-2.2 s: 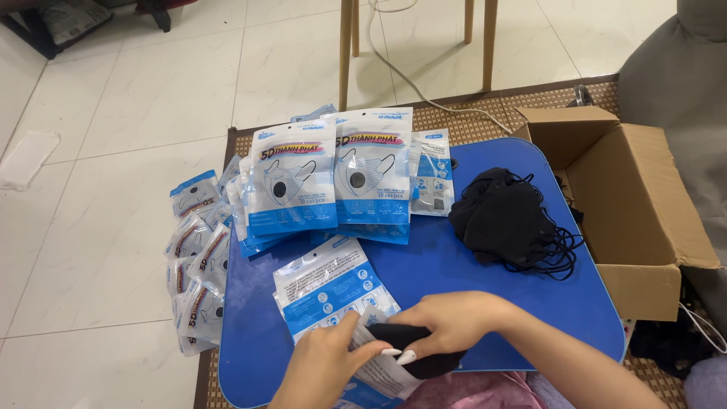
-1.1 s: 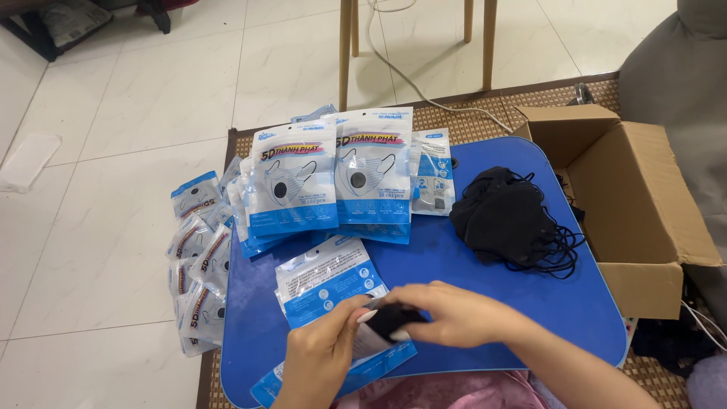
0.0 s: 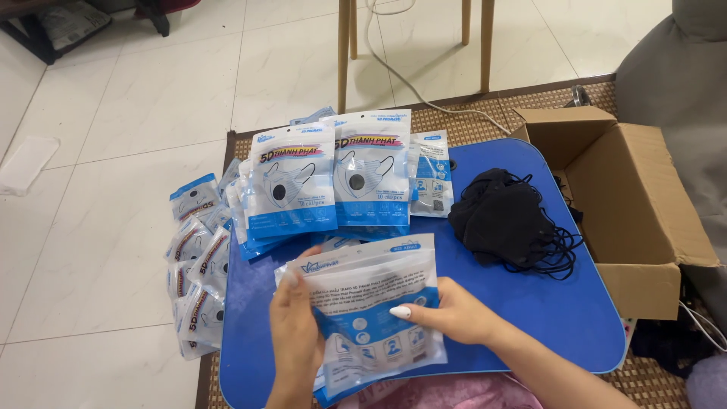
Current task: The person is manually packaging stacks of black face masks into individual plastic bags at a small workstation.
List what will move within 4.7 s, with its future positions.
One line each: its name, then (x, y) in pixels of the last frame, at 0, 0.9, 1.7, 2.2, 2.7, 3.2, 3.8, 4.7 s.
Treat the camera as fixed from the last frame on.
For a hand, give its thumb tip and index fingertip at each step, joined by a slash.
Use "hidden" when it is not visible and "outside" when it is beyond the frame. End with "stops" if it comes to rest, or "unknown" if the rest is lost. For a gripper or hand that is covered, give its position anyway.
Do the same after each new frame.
white and blue plastic mask bag: (369, 312) (286, 199) (363, 156) stops
stack of black face masks: hidden hidden hidden hidden hidden (515, 224) (510, 216) (475, 250)
left hand: (301, 275)/(323, 255) (323, 252)/(310, 224) (326, 230)/(323, 205) (406, 236)/(418, 217) (445, 253)/(459, 248) (438, 248)/(451, 243) (434, 246)/(447, 242) (430, 245)/(450, 236)
right hand: (406, 315)/(391, 303) (364, 282)/(349, 213) (385, 174)/(420, 138) (476, 235)/(506, 192) (488, 255)/(507, 198) (532, 228)/(527, 203) (509, 254)/(499, 210) (481, 227)/(476, 219)

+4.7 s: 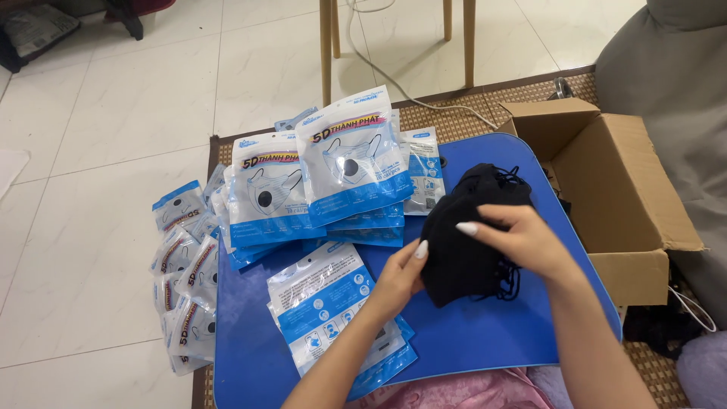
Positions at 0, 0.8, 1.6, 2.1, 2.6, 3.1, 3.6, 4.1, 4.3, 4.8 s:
stack of black face masks: (466, 252) (429, 244) (430, 254) (430, 242) (427, 251) (424, 250) (430, 247) (433, 246) (434, 254) (436, 251)
left hand: (422, 248)/(440, 238) (402, 244)/(420, 250) (406, 244)/(416, 251) (407, 246)/(412, 225) (403, 241)/(419, 231) (391, 238)/(412, 240) (399, 243)/(399, 219) (421, 252)/(438, 240) stops
right hand: (471, 229)/(466, 221) (455, 249)/(459, 217) (509, 237)/(498, 202) (501, 243)/(506, 201) (456, 269)/(443, 247) (499, 243)/(495, 205) (574, 207)/(585, 177) (441, 275)/(434, 248) (493, 250)/(486, 252) (491, 272)/(471, 238)

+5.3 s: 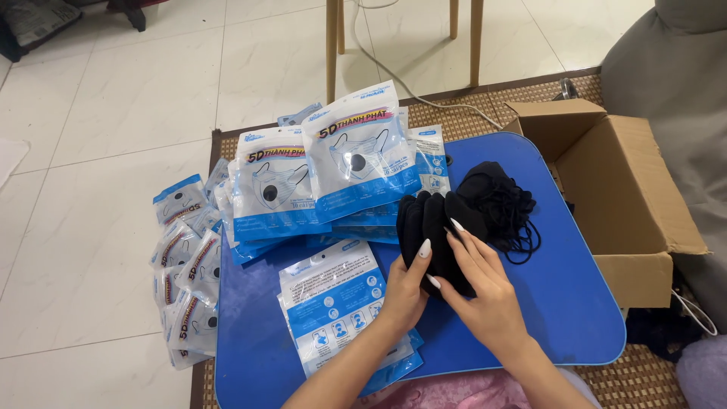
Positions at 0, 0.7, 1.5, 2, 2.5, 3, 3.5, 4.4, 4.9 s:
left hand: (425, 248)/(443, 242) (432, 252)/(438, 246) (434, 256)/(440, 261) (438, 260)/(444, 261) (432, 254)/(441, 249) (430, 252)/(439, 245) (422, 249)/(438, 248) (416, 249)/(442, 241) (423, 252)/(440, 258)
right hand: (437, 286)/(449, 237) (466, 271)/(458, 238) (492, 260)/(501, 223) (459, 280)/(478, 236) (541, 245)/(556, 214) (494, 261)/(493, 232) (469, 273)/(467, 239) (451, 276)/(462, 239) (449, 277)/(461, 236)

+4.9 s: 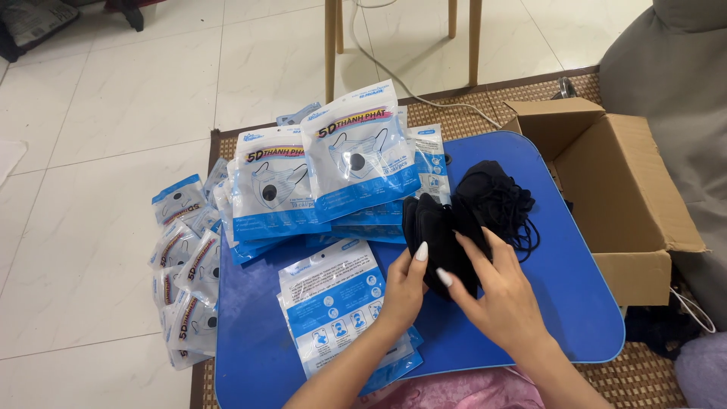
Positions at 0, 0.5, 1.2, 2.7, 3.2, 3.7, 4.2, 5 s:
left hand: (422, 251)/(439, 258) (423, 254)/(436, 266) (429, 254)/(437, 239) (429, 252)/(434, 236) (433, 253)/(444, 244) (428, 248)/(438, 250) stops
right hand: (448, 276)/(461, 235) (456, 274)/(464, 233) (566, 236)/(552, 211) (555, 243)/(538, 198) (444, 282)/(457, 228) (520, 239)/(524, 201) (450, 272)/(457, 230) (470, 263)/(466, 228)

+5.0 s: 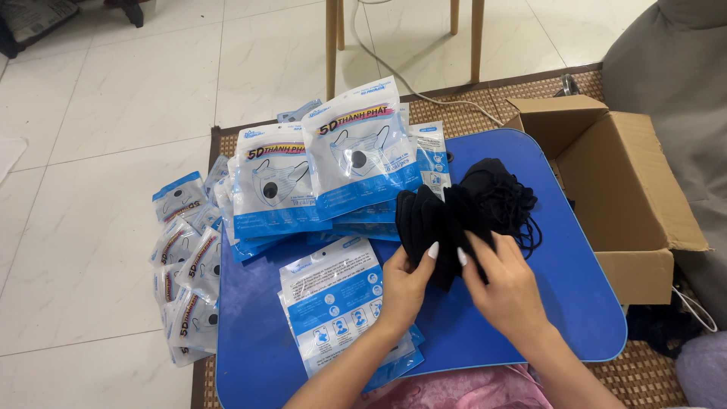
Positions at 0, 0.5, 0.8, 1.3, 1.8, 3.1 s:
stack of black face masks: (440, 232) (439, 233) (443, 231) (435, 236) (448, 232) (415, 247)
left hand: (436, 252)/(438, 245) (434, 251)/(438, 241) (439, 254)/(439, 245) (432, 249)/(435, 245) (437, 254)/(443, 265) (413, 264)/(411, 240)
right hand: (471, 263)/(468, 228) (488, 251)/(482, 218) (452, 270)/(456, 229) (497, 248)/(498, 218) (457, 267)/(465, 223) (427, 290)/(449, 228)

